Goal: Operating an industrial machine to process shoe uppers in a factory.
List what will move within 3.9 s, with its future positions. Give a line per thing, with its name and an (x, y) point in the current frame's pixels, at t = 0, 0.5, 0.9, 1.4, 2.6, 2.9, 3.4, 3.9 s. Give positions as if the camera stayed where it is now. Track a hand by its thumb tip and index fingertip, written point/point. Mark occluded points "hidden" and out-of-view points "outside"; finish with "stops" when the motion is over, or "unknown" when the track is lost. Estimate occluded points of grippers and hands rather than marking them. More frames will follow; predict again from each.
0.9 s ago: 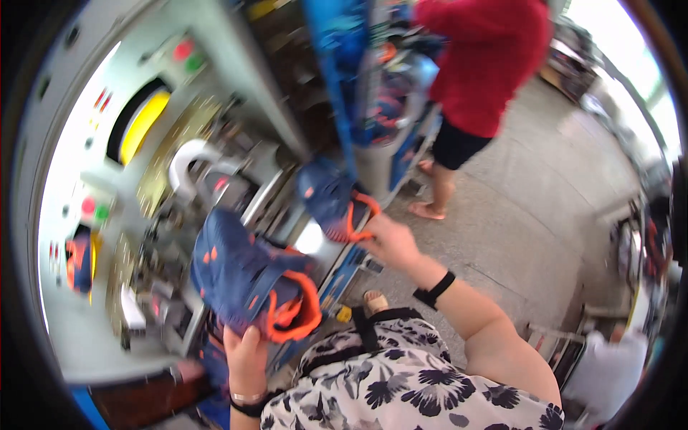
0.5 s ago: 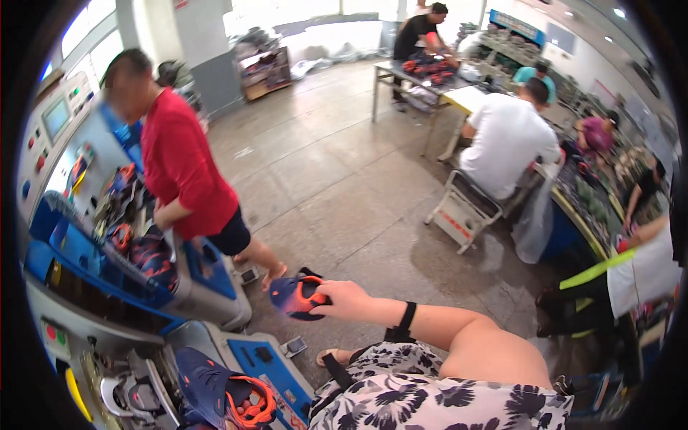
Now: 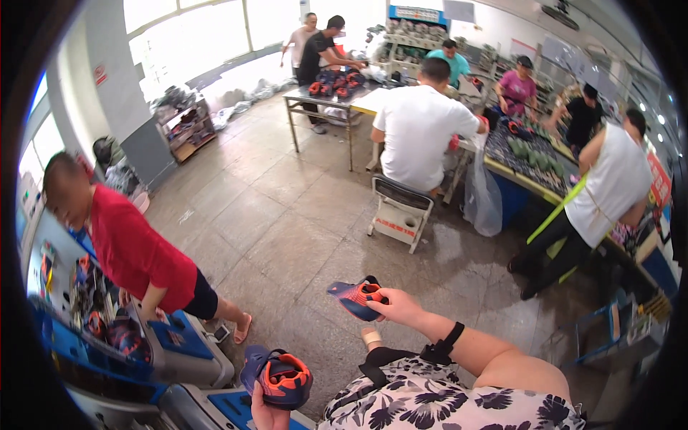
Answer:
navy and orange shoe upper: (276, 376) (299, 286) (317, 229) (280, 185) (319, 85) (342, 80) (419, 69) (448, 80)
navy and orange shoe upper: (358, 298) (431, 163) (435, 151) (346, 155) hidden hidden hidden (456, 81)
left hand: (254, 382)/(267, 370) (275, 287)/(285, 279) (304, 235)/(306, 235) (268, 183)/(277, 186) (308, 87)/(311, 88) (329, 79)/(335, 82) (339, 86)/(341, 88) (339, 84)/(341, 87)
right hand: (368, 304)/(372, 303) (433, 210)/(442, 200) (433, 188)/(439, 179) (351, 160)/(356, 161) (326, 92)/(325, 96) (345, 81)/(342, 85) (414, 70)/(420, 73) (448, 79)/(451, 84)

